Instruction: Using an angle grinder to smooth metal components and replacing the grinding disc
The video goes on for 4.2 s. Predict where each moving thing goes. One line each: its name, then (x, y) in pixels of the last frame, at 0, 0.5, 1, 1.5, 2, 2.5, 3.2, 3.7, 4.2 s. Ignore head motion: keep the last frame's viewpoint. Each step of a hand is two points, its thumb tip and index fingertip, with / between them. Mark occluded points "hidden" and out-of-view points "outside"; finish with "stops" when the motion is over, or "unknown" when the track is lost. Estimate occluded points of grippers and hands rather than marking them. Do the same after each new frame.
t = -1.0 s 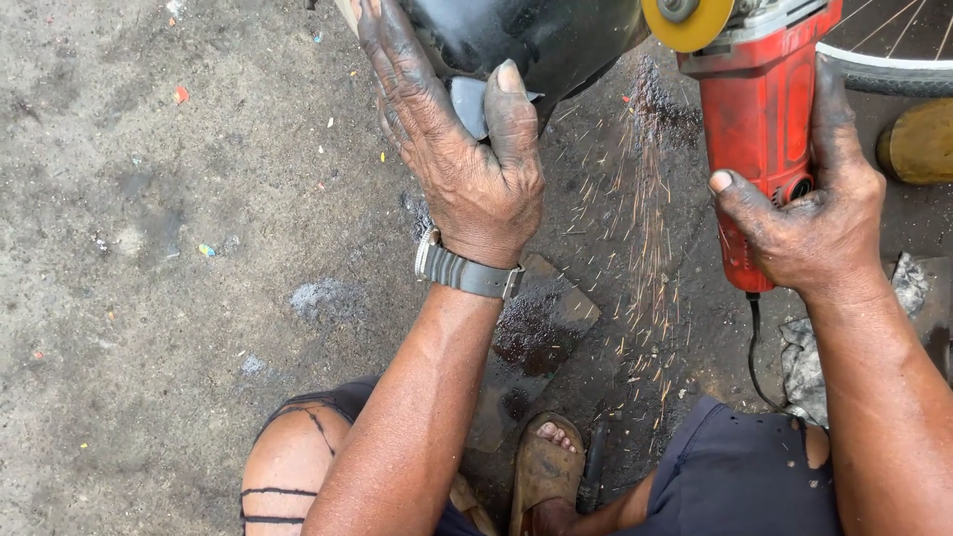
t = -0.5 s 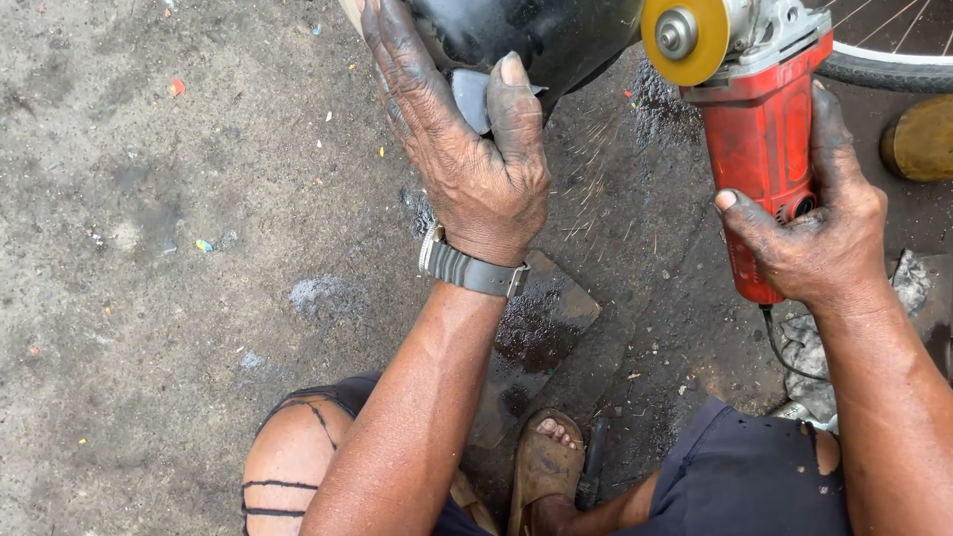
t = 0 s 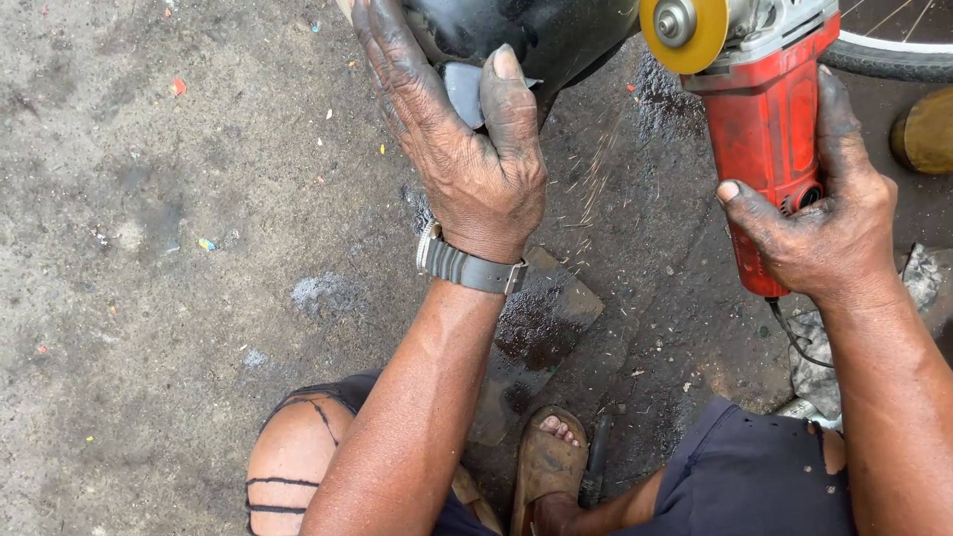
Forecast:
red angle grinder with yellow disc: (759, 124) (756, 116) (761, 90) (758, 93) (753, 120) (747, 131) (745, 131) (741, 135) (737, 136)
right hand: (730, 189)/(829, 79) (726, 179)/(825, 69) (726, 157)/(838, 45) (721, 159)/(827, 45) (720, 183)/(820, 75) (720, 195)/(812, 91) (717, 195)/(808, 93) (715, 198)/(803, 97) (714, 199)/(799, 99)

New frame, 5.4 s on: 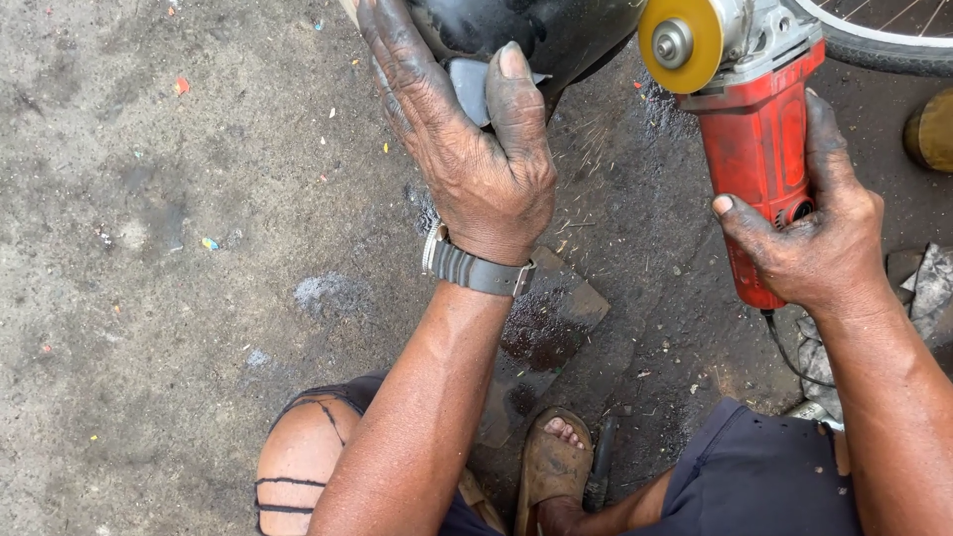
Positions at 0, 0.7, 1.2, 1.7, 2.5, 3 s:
red angle grinder with yellow disc: (752, 138) (747, 141) (746, 144) (744, 144) (768, 103) (754, 136)
right hand: (726, 204)/(811, 99) (724, 206)/(805, 104) (722, 206)/(803, 105) (720, 207)/(798, 106) (730, 163)/(849, 50) (728, 196)/(823, 94)

